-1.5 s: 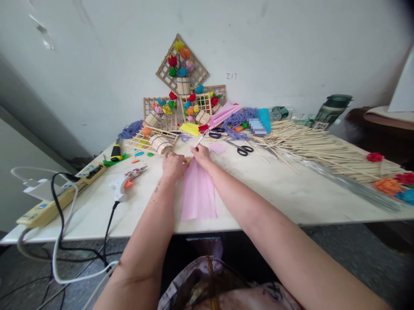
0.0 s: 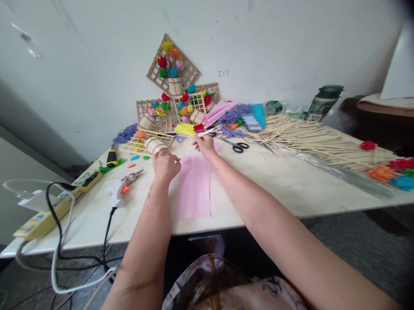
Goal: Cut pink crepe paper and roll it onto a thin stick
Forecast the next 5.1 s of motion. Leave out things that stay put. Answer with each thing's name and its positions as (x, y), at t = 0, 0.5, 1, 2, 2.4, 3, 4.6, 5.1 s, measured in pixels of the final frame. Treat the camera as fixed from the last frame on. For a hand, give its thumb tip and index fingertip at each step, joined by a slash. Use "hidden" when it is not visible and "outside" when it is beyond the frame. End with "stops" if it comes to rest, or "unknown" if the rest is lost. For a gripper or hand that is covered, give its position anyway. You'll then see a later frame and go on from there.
pink crepe paper sheet: (195, 187) (195, 187) (199, 183) (201, 179) (198, 180) (198, 183) stops
white pen: (207, 133) (208, 142) (219, 148) (212, 151) (223, 144) (217, 150) hidden (211, 157)
small yellow petal template: (179, 159) (183, 156) (203, 166) (205, 155) (214, 146) (209, 157) hidden (207, 162)
left hand: (178, 161)/(178, 160) (182, 158)/(183, 158) (199, 167)/(201, 166) (204, 166)/(199, 157) (205, 172)/(206, 163) stops
right hand: (195, 136)/(194, 140) (202, 146)/(199, 142) (212, 146)/(211, 145) (205, 154)/(204, 150) (215, 144)/(214, 140) (212, 156)/(209, 150) unknown

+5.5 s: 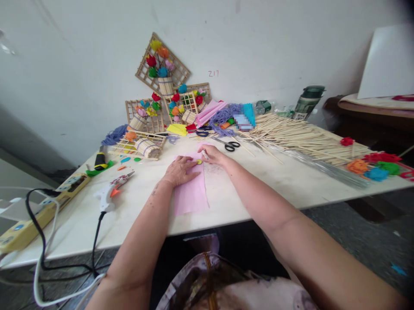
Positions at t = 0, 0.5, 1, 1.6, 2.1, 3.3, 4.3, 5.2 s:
white pen: (205, 155) (200, 163) (210, 149) (208, 157) (206, 157) (209, 150) (206, 152) (208, 147)

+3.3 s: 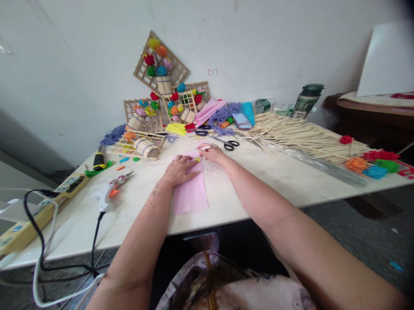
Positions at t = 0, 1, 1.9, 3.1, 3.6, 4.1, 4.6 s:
white pen: (208, 149) (205, 151) (207, 146) (203, 142) (201, 142) stops

